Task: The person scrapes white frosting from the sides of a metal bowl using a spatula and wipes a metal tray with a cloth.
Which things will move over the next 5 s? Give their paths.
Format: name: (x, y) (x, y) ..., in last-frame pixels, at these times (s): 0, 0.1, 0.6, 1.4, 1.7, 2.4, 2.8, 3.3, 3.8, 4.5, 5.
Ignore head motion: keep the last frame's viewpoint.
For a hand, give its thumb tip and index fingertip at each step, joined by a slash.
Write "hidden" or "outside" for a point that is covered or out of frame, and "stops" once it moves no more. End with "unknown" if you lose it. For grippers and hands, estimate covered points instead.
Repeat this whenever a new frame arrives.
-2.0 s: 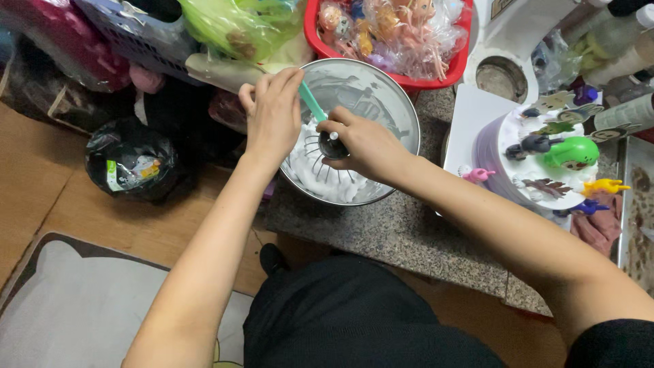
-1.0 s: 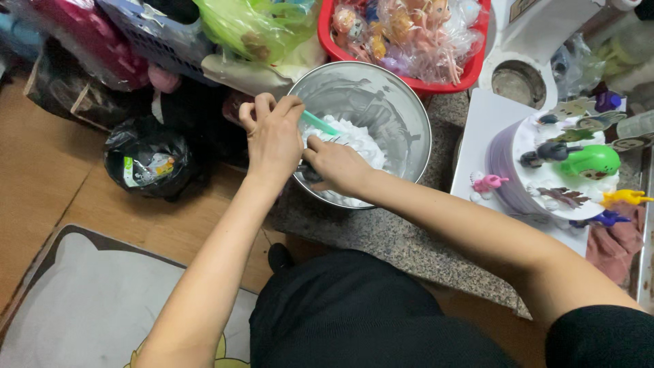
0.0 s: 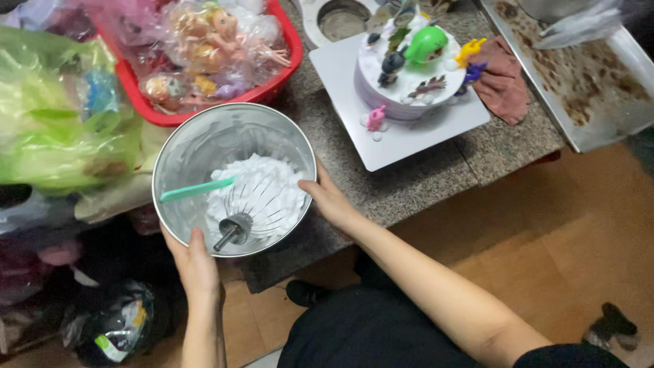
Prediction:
large metal mixing bowl: (235, 180) (243, 180) (425, 221) outside outside outside outside outside outside outside (642, 4)
round cake tin with yellow crumbs: hidden hidden (572, 11) (572, 11) (572, 11) (572, 11) (571, 7) (562, 11) (568, 3) outside (584, 13)
pink cloth: (501, 80) (501, 80) (501, 80) (501, 80) (501, 80) (501, 80) (501, 80) (501, 80) (501, 80) (501, 80) (497, 107)
clear plastic piping bag: (582, 25) (582, 25) (582, 25) (582, 25) (582, 25) (612, 37) (625, 22) stops
left hand: (196, 227)/(167, 207) (202, 231)/(173, 208) (344, 266)/(311, 231) outside outside (602, 38)/(593, 37) (544, 33)/(546, 31) (534, 42)/(535, 41) (541, 39)/(539, 39) (545, 46)/(546, 32) (521, 105)/(504, 100)
right hand: (303, 183)/(310, 154) (309, 190)/(314, 149) (482, 226)/(464, 185) outside outside outside outside outside outside/(645, 22) outside/(637, 9) (629, 27)/(603, 36)

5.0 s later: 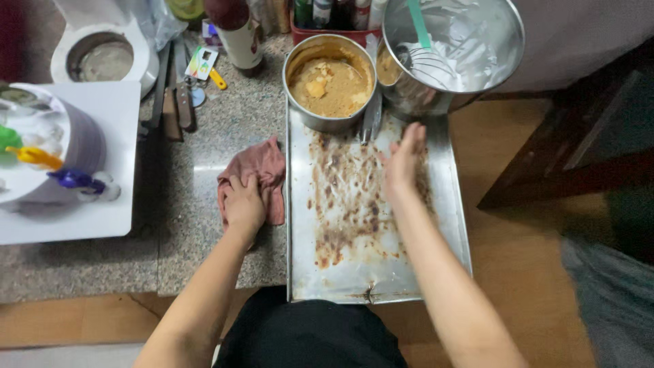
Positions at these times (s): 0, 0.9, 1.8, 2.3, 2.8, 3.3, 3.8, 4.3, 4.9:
pink cloth: (255, 180) (278, 267) (235, 241) (315, 247) (350, 274) (328, 167) (351, 213) (369, 236) (387, 156)
left hand: (269, 188)/(254, 175) (276, 252)/(283, 239) (224, 256)/(214, 238) (274, 245)/(283, 230) (296, 248)/(291, 230) (295, 249)/(291, 229) (296, 247)/(293, 228) (296, 245)/(293, 229) (297, 245)/(295, 235)
right hand: (414, 131)/(421, 130) (280, 218)/(270, 222) (235, 244)/(234, 227) (317, 236)/(334, 207) (348, 297)/(329, 284) (314, 175)/(304, 163) (347, 234)/(326, 224) (371, 263)/(358, 249) (394, 172)/(379, 162)

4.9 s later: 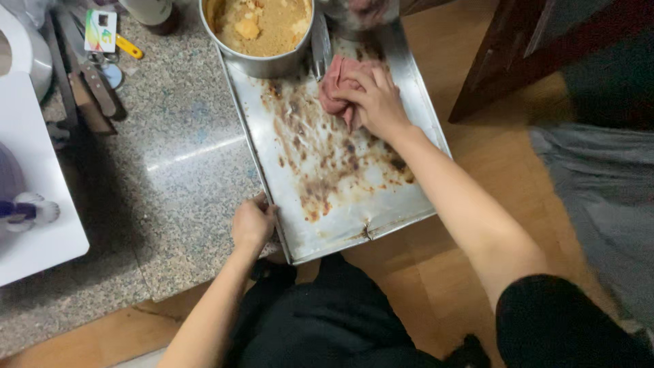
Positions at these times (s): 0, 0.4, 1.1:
pink cloth: (345, 88) (396, 170) (226, 206)
left hand: (276, 209)/(271, 200) (274, 211)/(268, 198) (206, 200)/(210, 175)
right hand: (356, 103)/(338, 97) (370, 171)/(372, 150) (232, 184)/(223, 181)

